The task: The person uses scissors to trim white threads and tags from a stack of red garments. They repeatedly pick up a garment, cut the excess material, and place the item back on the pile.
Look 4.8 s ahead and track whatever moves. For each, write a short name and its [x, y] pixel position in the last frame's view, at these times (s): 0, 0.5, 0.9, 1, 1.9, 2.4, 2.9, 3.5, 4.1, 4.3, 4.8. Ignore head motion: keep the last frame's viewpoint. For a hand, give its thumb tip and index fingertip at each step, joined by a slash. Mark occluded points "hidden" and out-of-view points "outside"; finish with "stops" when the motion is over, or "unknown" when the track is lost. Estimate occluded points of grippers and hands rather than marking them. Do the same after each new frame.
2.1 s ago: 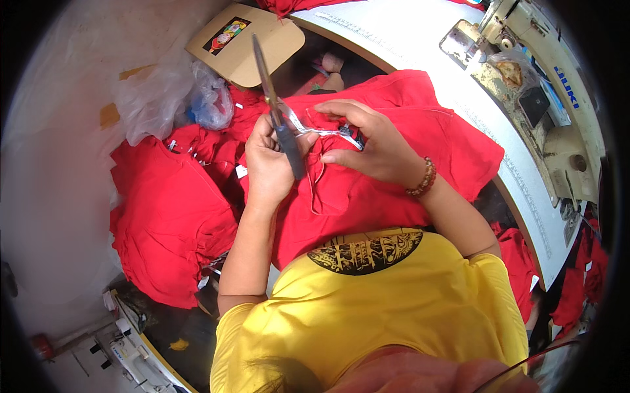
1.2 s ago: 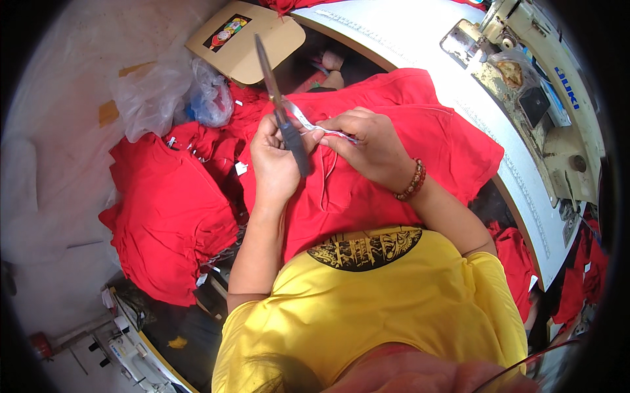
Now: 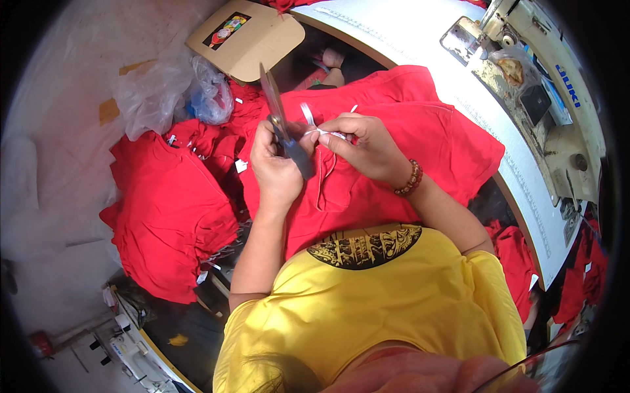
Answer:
dark-handled scissors: [279, 123] [254, 136] [289, 178] [290, 180] [292, 179] [73, 169] hidden [203, 107] [219, 133] [229, 129] [232, 130]
red shirt with white neck tape: [349, 182] [344, 181] [346, 177] [346, 178] [339, 189] [239, 114] [93, 81] [347, 121] [359, 141] stops
bread bun in clear bag: [511, 70] [511, 70] [511, 70] [511, 70] [511, 70] [511, 70] [511, 70] [511, 70] [497, 56] [489, 49] [488, 49]
left hand: [315, 134]/[297, 132] [283, 158]/[271, 143] [277, 219]/[269, 205] [277, 218]/[269, 203] [314, 194]/[286, 179] [99, 175]/[84, 164] [26, 245]/[11, 242] [205, 132]/[200, 120] [245, 138]/[234, 130] [254, 138]/[243, 131] [256, 142]/[244, 134]
right hand: [325, 140]/[319, 133] [333, 130]/[326, 127] [332, 133]/[323, 129] [332, 134]/[323, 131] [298, 167]/[295, 154] [307, 8]/outside unknown

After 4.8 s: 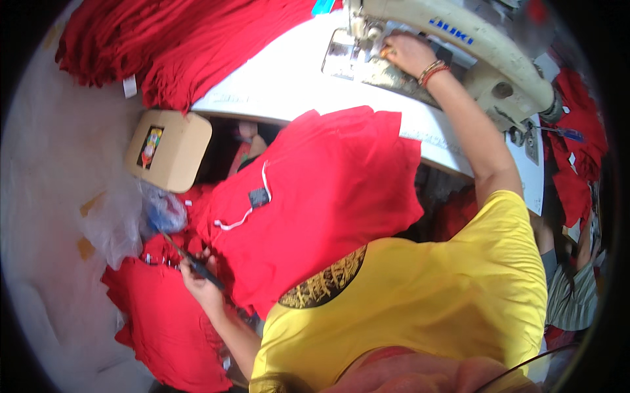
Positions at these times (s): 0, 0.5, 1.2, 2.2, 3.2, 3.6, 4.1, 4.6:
dark-handled scissors: [185, 255] [197, 257] [152, 309] [142, 283] [240, 212] [203, 210] [209, 220] [229, 245]
red shirt with white neck tape: [310, 196] [310, 196] [310, 196] [168, 328] [169, 319] stops
red shirt with white neck tape: [297, 210] [297, 210] [297, 210] [297, 210] [310, 222] [301, 234] [303, 237] [316, 229]
bread bun in clear bag: [392, 48] [397, 46] hidden [399, 64] stops
left hand: [210, 258]/[197, 255] [218, 256]/[205, 253] [169, 301]/[159, 292] [152, 278]/[145, 277] [257, 228]/[241, 226] [241, 217]/[225, 216] [252, 225]/[232, 223] [267, 246]/[243, 242]
right hand: [388, 50]/[388, 43] [390, 50]/[390, 44] [387, 64]/[387, 50] [215, 251]/[197, 248] [260, 194]/[256, 189] [260, 205]/[252, 202] [268, 209]/[265, 206] [278, 185]/[281, 179]

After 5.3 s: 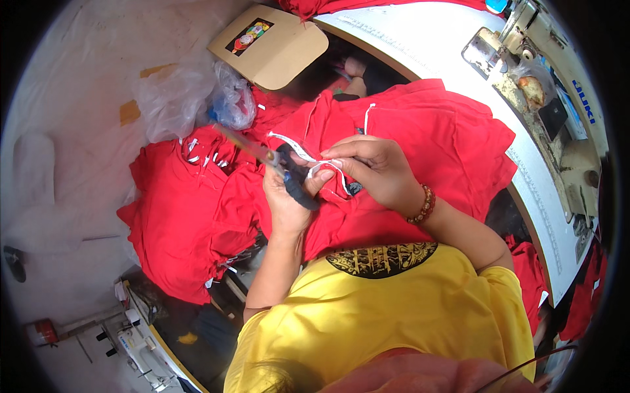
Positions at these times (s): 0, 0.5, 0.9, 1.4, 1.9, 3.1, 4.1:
dark-handled scissors: [274, 160] [256, 171] [256, 190] [244, 162] [260, 139] [318, 117] [317, 177]
red shirt with white neck tape: [349, 211] [349, 215] [352, 216] [350, 219] [363, 205] [368, 195] [361, 204]
left hand: [331, 174]/[299, 161] [328, 177]/[292, 160] [321, 175]/[290, 166] [316, 176]/[289, 160] [322, 159]/[299, 143] [362, 145]/[338, 131] [298, 209]/[289, 196]
right hand: [340, 162]/[327, 156] [339, 184]/[326, 167] [343, 179]/[332, 164] [343, 177]/[333, 155] [387, 171]/[372, 143] [365, 147]/[360, 135] [351, 151]/[345, 149]

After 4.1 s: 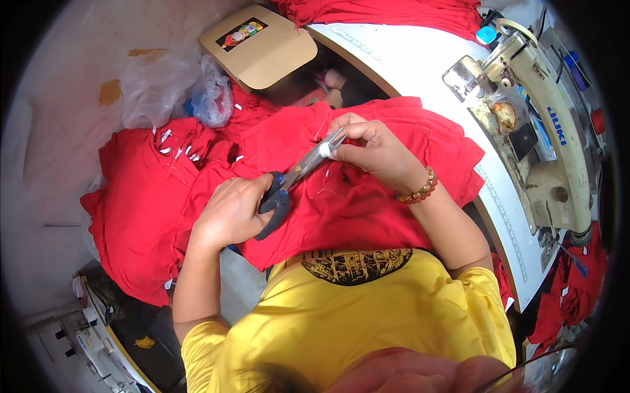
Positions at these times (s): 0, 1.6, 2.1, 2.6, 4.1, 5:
dark-handled scissors: [292, 177] hidden [225, 90] [172, 141] [283, 83] [284, 106]
red shirt with white neck tape: [335, 206] hidden [306, 199] [138, 213] [169, 178] [169, 178]
red shirt with white neck tape: [433, 142] [433, 142] [433, 142] [433, 142] [343, 150] [335, 162]

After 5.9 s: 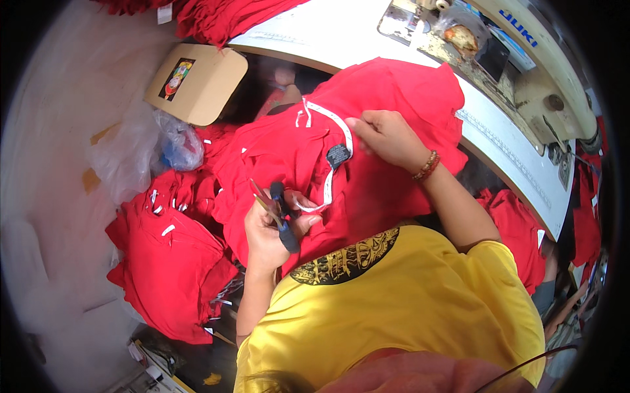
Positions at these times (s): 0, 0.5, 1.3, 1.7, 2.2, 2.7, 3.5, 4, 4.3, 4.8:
dark-handled scissors: [276, 214] [250, 215] [221, 224] [216, 229] [235, 243] [233, 245] [221, 198] [244, 187] [229, 215] [233, 240]
red shirt with white neck tape: [340, 177] [332, 180] [311, 225] [310, 227] [313, 228] [313, 227] [316, 225] [326, 216] [321, 218] [322, 223]
left hand: [319, 219]/[293, 204] [312, 218]/[277, 206] [283, 207]/[257, 197] [276, 202]/[248, 196] [283, 202]/[251, 205] [281, 201]/[247, 204] [283, 192]/[256, 188] [295, 185]/[260, 181] [293, 194]/[257, 190] [295, 200]/[255, 200]
right hand: [351, 127]/[363, 134] [313, 134]/[315, 131] [293, 190]/[280, 184] [293, 197]/[275, 189] [293, 197]/[281, 183] [295, 197]/[280, 178] [297, 198]/[283, 168] [297, 184]/[283, 165] [303, 184]/[291, 173] [309, 186]/[295, 187]

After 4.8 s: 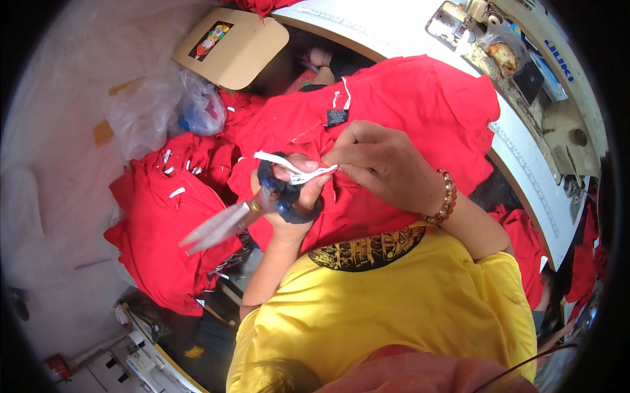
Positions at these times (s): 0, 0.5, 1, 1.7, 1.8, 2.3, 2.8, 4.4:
dark-handled scissors: [255, 207] [283, 134] [235, 153] [299, 172] [301, 172] [298, 174] [274, 202] [68, 346]
red shirt with white neck tape: [345, 206] [356, 200] [348, 185] [346, 188] [347, 189] [343, 194] [328, 206] [312, 116]
left hand: [327, 177]/[287, 170] [334, 158]/[305, 146] [294, 181]/[277, 157] [285, 213]/[274, 203] [282, 214]/[273, 203] [284, 213]/[272, 201] [305, 205]/[279, 185] [32, 262]/[29, 251]
right hand: [345, 164]/[332, 162] [335, 158]/[328, 141] [349, 115]/[344, 118] [337, 137]/[327, 135] [337, 138]/[328, 138] [327, 146]/[317, 143] [293, 175]/[275, 156] unknown

